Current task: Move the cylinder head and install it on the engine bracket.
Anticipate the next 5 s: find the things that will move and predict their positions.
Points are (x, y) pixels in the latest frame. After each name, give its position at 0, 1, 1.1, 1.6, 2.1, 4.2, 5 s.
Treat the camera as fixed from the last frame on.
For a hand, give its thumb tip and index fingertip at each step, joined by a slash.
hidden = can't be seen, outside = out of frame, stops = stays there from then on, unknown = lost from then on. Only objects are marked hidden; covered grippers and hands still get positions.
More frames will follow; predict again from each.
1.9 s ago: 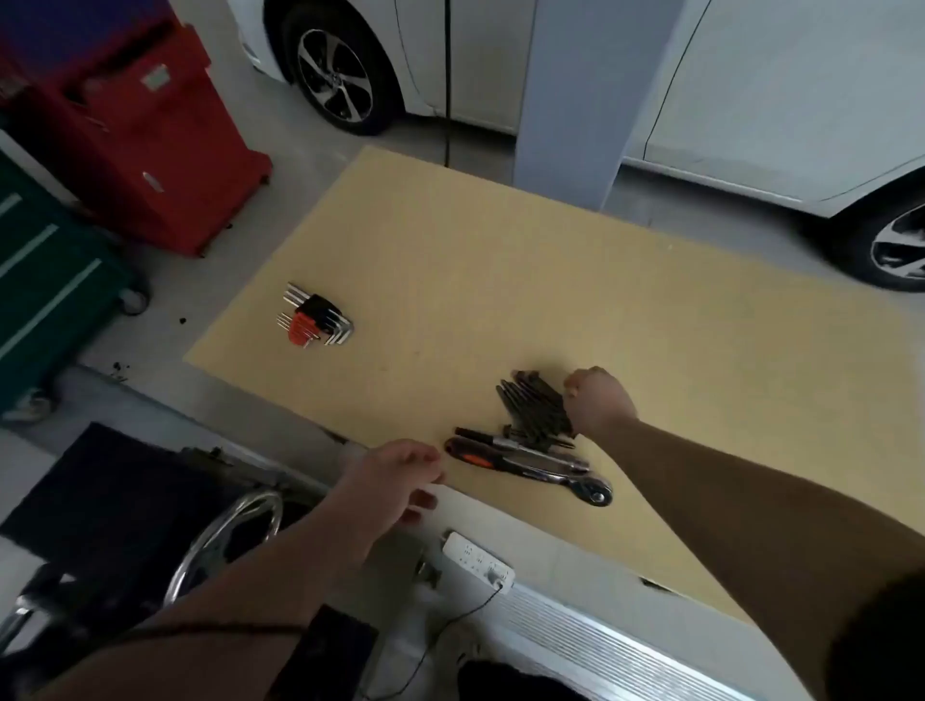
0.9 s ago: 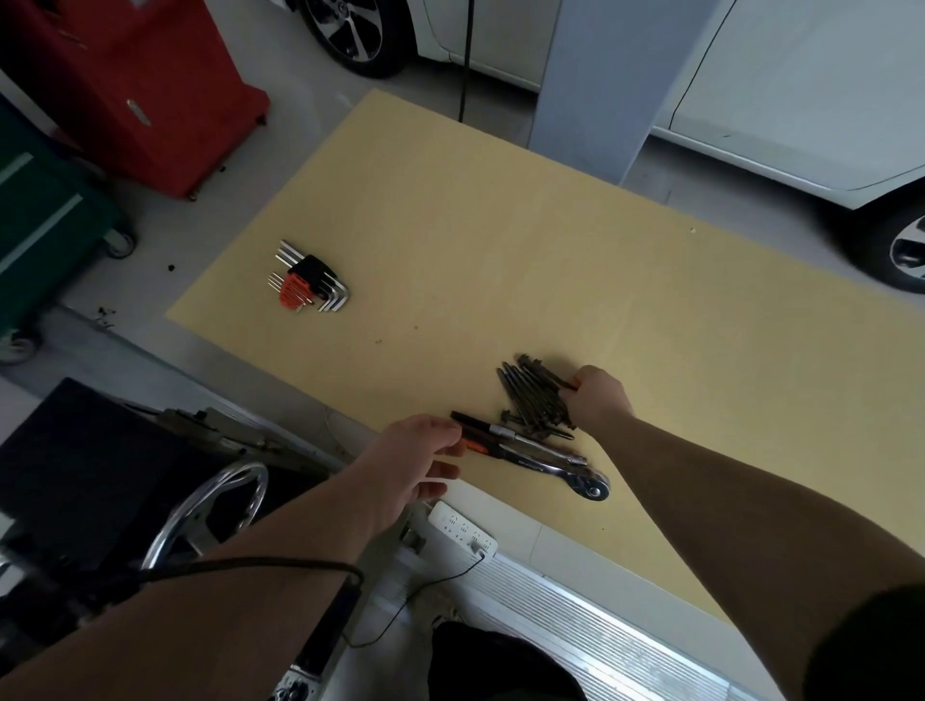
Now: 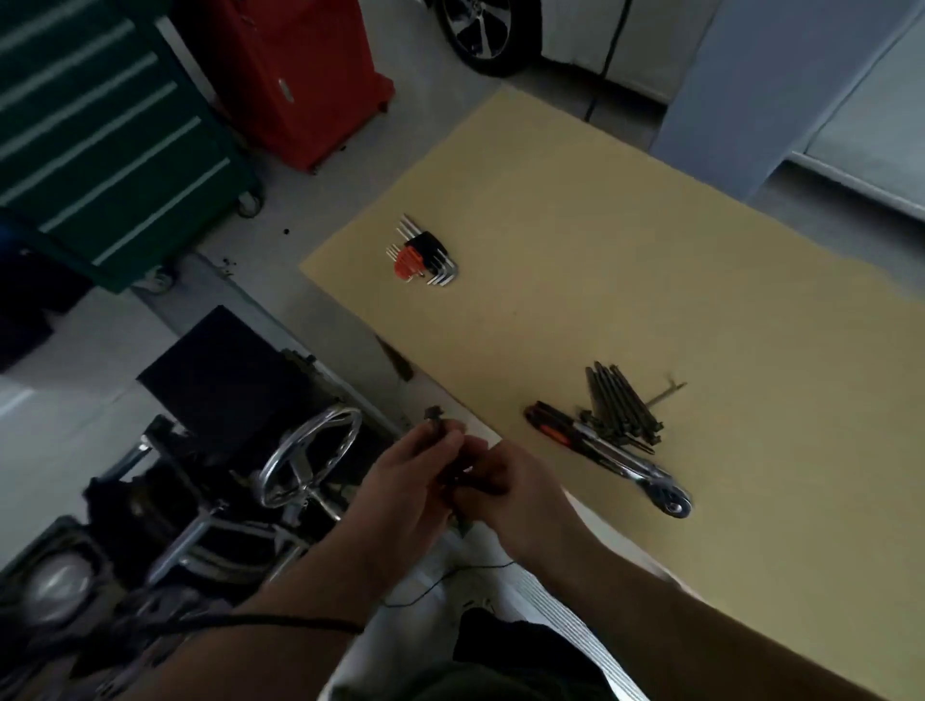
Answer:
silver metal cylinder head: hidden (225, 700) (225, 700) (273, 661) (265, 667) outside outside
long dark head bolt: (449, 465) outside outside outside outside hidden hidden
long dark head bolt: (444, 457) outside outside outside outside hidden hidden
left hand: (464, 440)/(472, 438) outside outside outside outside outside unknown
right hand: (454, 492)/(467, 478) (326, 648)/(318, 665) (322, 626)/(315, 636) (315, 571)/(339, 572) (297, 622)/(328, 604) (292, 686)/(346, 677) outside

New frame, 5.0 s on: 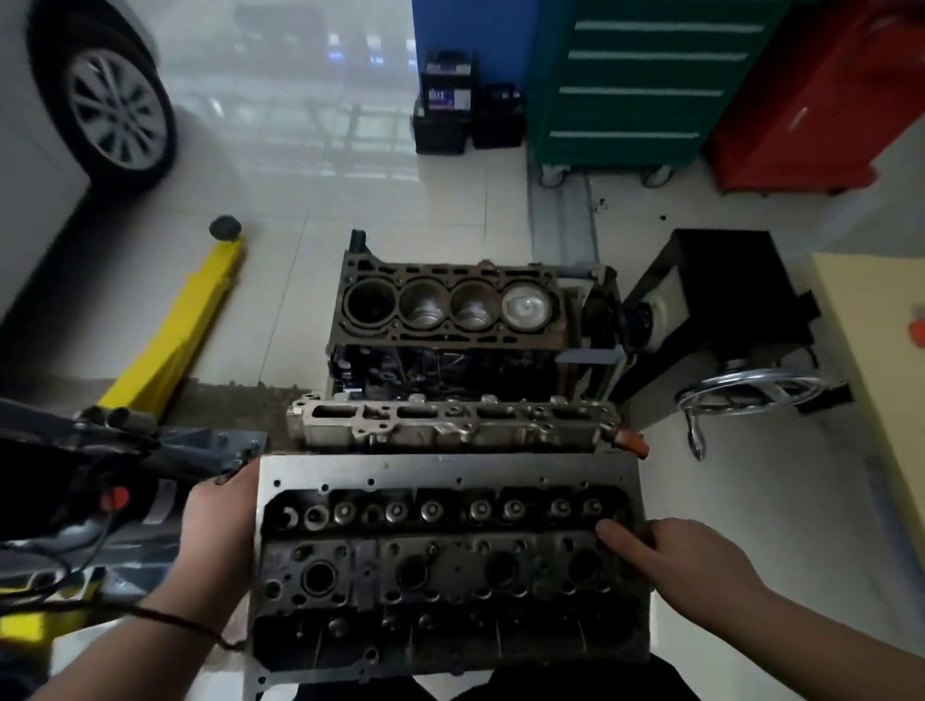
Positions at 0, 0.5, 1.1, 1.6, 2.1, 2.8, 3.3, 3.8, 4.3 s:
silver metal cylinder head: (454, 546) (433, 386) (430, 289) (440, 287) (440, 286) (449, 270) (435, 271) stops
long dark head bolt: hidden hidden (266, 223) (300, 231) (307, 230) (419, 202) (568, 261) (595, 191) (561, 203)
long dark head bolt: hidden hidden (254, 229) (289, 236) (296, 234) (410, 201) (554, 276) (418, 223) (428, 222)
right hand: (602, 525)/(653, 577) (614, 353)/(659, 418) (536, 228)/(582, 296) (535, 229)/(579, 287) (530, 224)/(574, 287) (540, 232)/(574, 284) (580, 239)/(566, 234) (623, 181)/(619, 170) (576, 199)/(572, 191)

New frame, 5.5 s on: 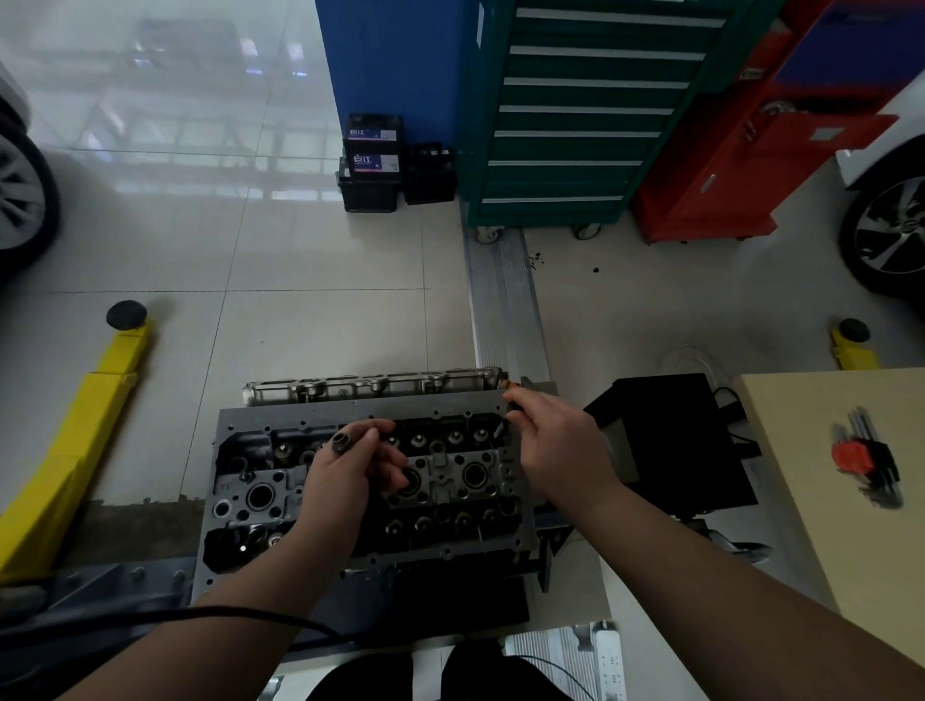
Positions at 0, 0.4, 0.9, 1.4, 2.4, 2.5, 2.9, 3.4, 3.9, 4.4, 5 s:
long dark head bolt: (348, 449) (345, 451) (346, 451) (349, 452) (166, 441) (169, 439) (195, 444) (192, 447) (207, 440) (201, 448) (200, 453)
left hand: (370, 434)/(393, 431) (368, 435)/(389, 432) (369, 437)/(390, 432) (373, 437)/(394, 434) (145, 412)/(142, 389) (157, 417)/(153, 393) (200, 448)/(204, 426) (199, 453)/(201, 435) (211, 445)/(217, 428) (204, 455)/(211, 439) (208, 459)/(216, 443)
right hand: (518, 411)/(510, 398) (517, 424)/(510, 407) (492, 435)/(496, 426) (493, 439)/(497, 419) (496, 441)/(489, 427) stops

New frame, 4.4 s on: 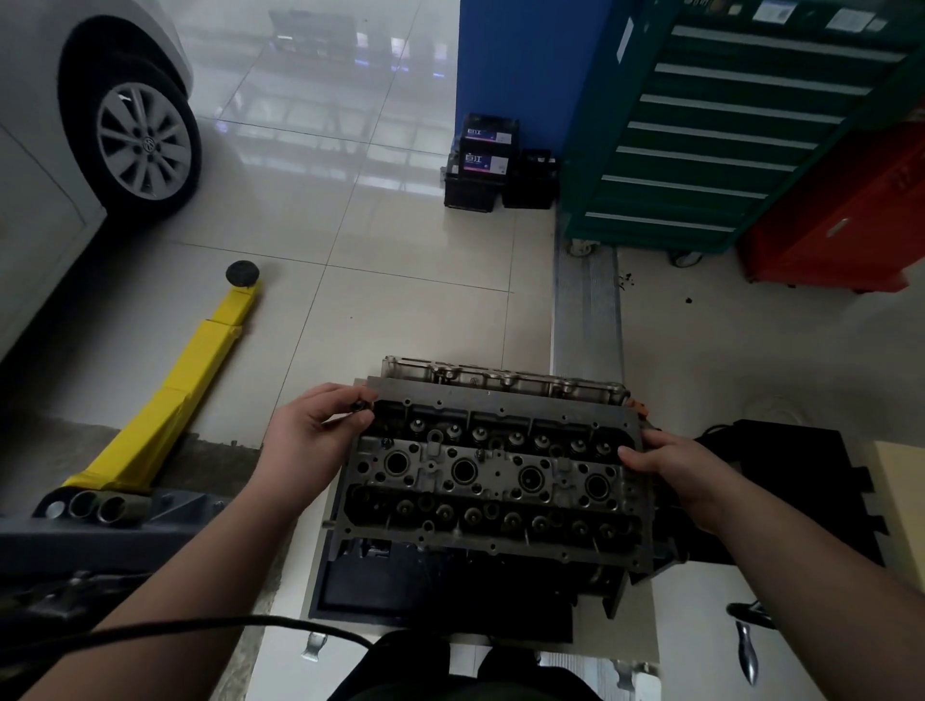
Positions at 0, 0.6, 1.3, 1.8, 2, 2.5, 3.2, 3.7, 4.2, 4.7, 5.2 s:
silver metal cylinder head: (496, 467) (495, 467) (496, 468) (484, 467) (470, 472) (449, 472) (403, 468) (347, 466) (351, 457) (349, 465) (361, 466)
left hand: (364, 416)/(373, 402) (363, 420)/(374, 407) (373, 414)/(400, 446) (366, 409)/(392, 436) (323, 444)/(347, 447) (363, 496)/(362, 475) (347, 499)/(346, 457) (355, 506)/(358, 465) (350, 504)/(343, 489) (358, 520)/(345, 505) (356, 521)/(340, 501)
right hand: (618, 457)/(609, 441) (618, 457)/(609, 441) (616, 455)/(605, 447) (598, 365)/(618, 338) (358, 362)/(352, 347) (351, 411)/(358, 410) (355, 432)/(358, 423) (401, 425)/(357, 415) (388, 430)/(360, 413) (384, 442)/(358, 421) (393, 435)/(361, 422)

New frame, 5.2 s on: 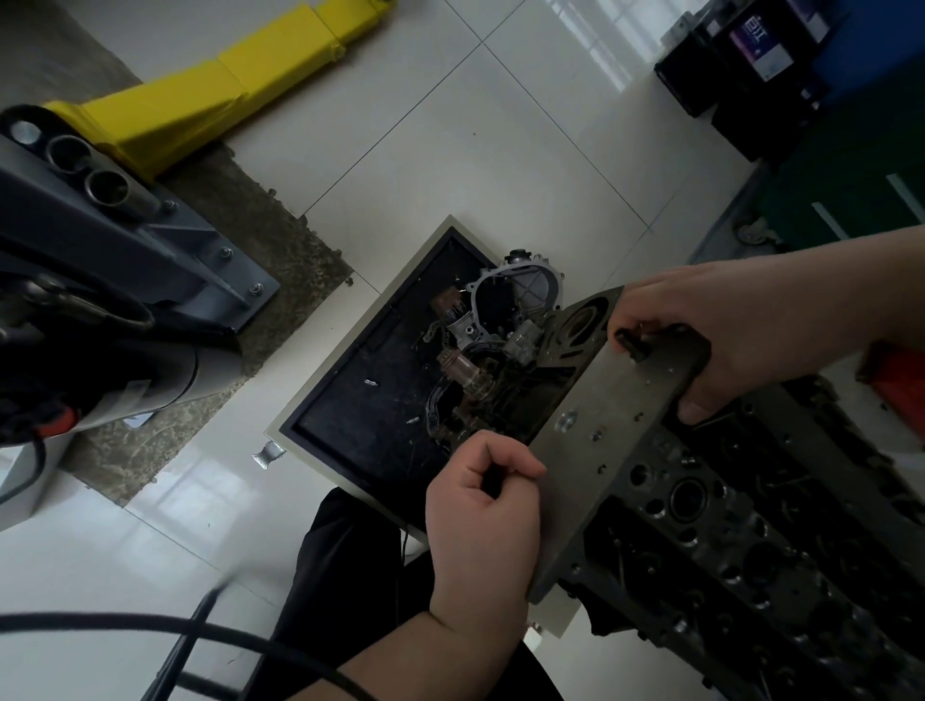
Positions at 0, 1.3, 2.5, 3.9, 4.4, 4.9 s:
silver metal cylinder head: (723, 517) (837, 573) (809, 586) (794, 591) (774, 578) (828, 585)
left hand: (513, 486)/(543, 474) (667, 497)/(624, 417) outside outside/(851, 505) outside/(839, 500) outside
right hand: (677, 426)/(621, 361) (668, 414)/(688, 392) outside/(879, 629) outside/(866, 651) outside/(856, 647) outside

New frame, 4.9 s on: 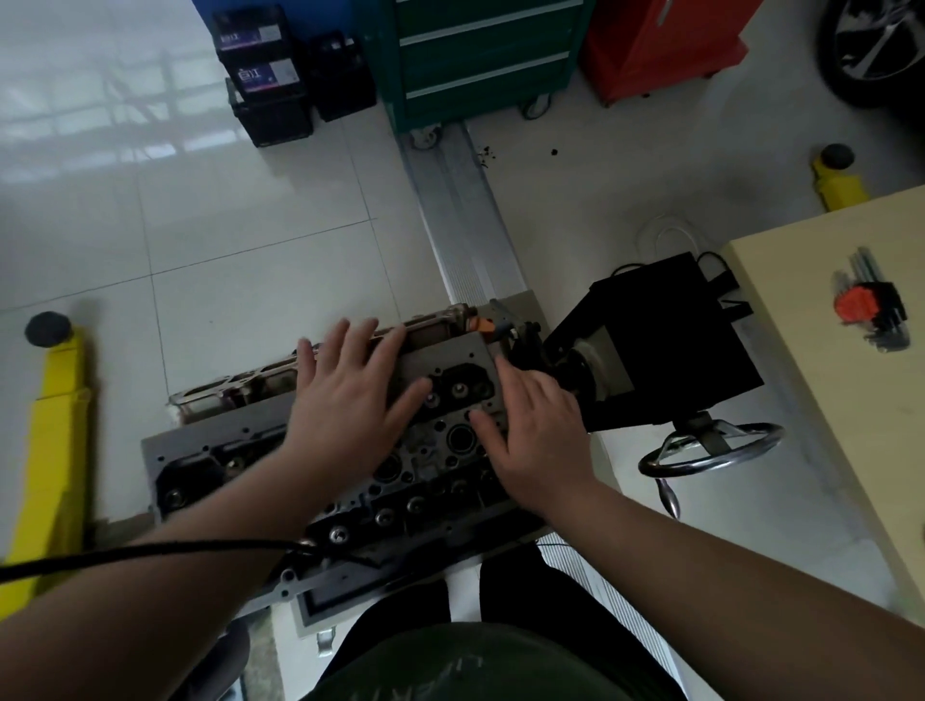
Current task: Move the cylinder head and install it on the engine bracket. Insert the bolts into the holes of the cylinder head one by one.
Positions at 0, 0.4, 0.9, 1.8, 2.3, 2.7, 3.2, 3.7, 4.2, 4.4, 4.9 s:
silver metal cylinder head: (344, 460) (323, 463) (337, 474) hidden hidden hidden hidden hidden hidden hidden outside
left hand: (424, 378)/(399, 328) (426, 408)/(395, 346) (440, 414)/(404, 349) outside outside outside outside outside outside outside outside
right hand: (477, 407)/(504, 360) (477, 403)/(501, 357) (517, 437)/(546, 376) outside outside outside outside outside outside outside outside

